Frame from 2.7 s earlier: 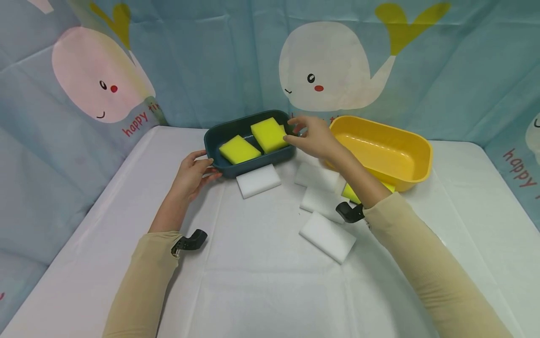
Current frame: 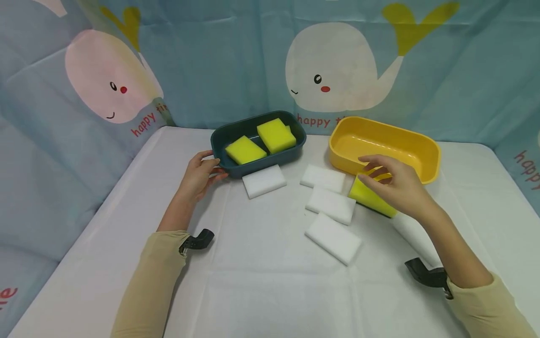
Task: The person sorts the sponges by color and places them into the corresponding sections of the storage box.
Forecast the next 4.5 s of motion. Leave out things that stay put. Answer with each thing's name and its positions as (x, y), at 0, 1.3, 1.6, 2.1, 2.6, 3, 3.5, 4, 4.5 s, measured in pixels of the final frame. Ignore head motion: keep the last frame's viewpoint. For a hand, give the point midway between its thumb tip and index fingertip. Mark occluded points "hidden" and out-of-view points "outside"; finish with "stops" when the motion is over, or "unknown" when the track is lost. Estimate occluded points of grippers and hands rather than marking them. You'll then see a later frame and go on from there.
right hand: (355, 169) (360, 188) (361, 192) (363, 198) (362, 193) (364, 194) (368, 193) (376, 198) (383, 198)

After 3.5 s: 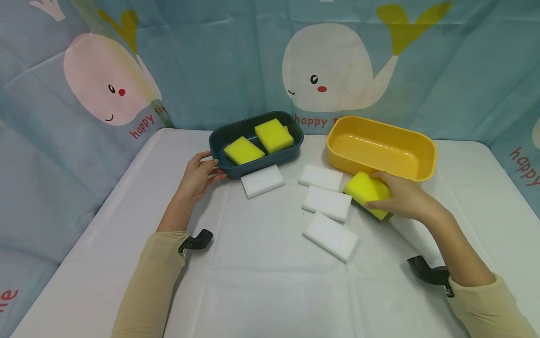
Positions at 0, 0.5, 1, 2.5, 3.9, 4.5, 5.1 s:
yellow sponge with green scouring side: (369, 194) (374, 197) (377, 196) (350, 179) (298, 155) (278, 152) (264, 146)
right hand: (365, 191) (373, 196) (379, 197) (350, 178) (298, 153) (279, 150) (263, 142)

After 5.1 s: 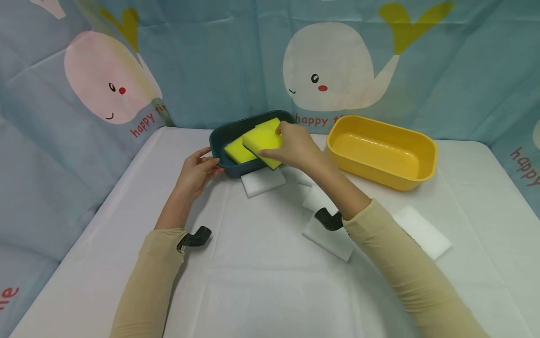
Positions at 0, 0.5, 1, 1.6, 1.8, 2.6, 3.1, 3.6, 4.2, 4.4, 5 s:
yellow sponge with green scouring side: (264, 146) (249, 144) (241, 140) (236, 135) (234, 134) (236, 145) stops
right hand: (263, 141) (249, 142) (239, 140) (234, 134) (233, 133) (235, 131) (242, 133) (252, 135) (268, 139) (275, 140) (301, 143)

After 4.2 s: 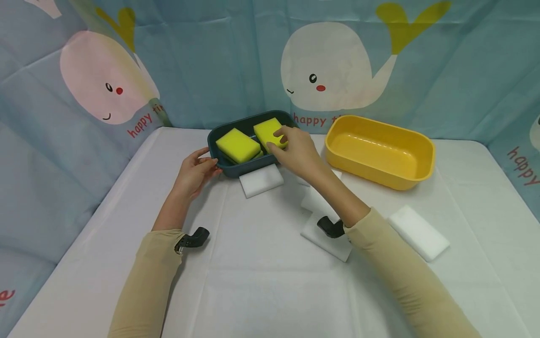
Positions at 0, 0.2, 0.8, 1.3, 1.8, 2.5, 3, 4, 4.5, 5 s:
left hand: (205, 153) (205, 153) (205, 153) (205, 153) (205, 153) (205, 153) (205, 153) (209, 148) (226, 154) (236, 162)
right hand: (266, 139) (273, 140) (299, 143) (314, 148) (328, 151) (351, 151) (377, 146) (417, 140) (430, 141) (430, 151)

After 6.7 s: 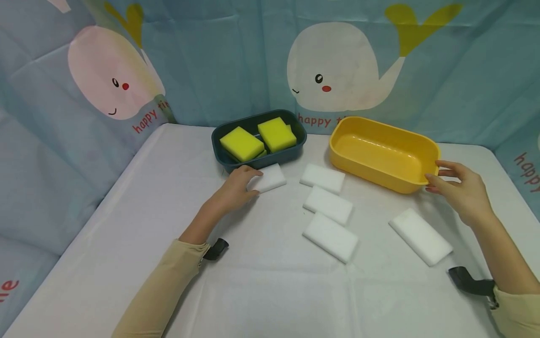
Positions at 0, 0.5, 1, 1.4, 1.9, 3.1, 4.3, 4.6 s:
white sponge: (266, 179) (266, 180) (266, 179) (267, 180) (269, 180) (296, 170) (340, 150) (350, 144)
left hand: (255, 184) (255, 185) (255, 184) (257, 185) (258, 186) (285, 177) (330, 156) (341, 150)

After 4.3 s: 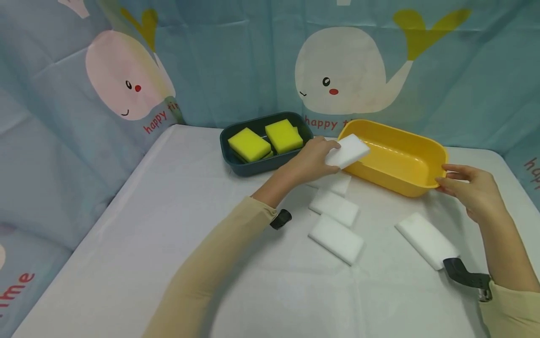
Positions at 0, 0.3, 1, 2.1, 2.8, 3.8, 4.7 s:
white sponge: (347, 152) (356, 146) (368, 134) (363, 150) stops
left hand: (336, 158) (347, 152) (361, 141) (365, 144) (373, 143) (394, 164) (405, 187)

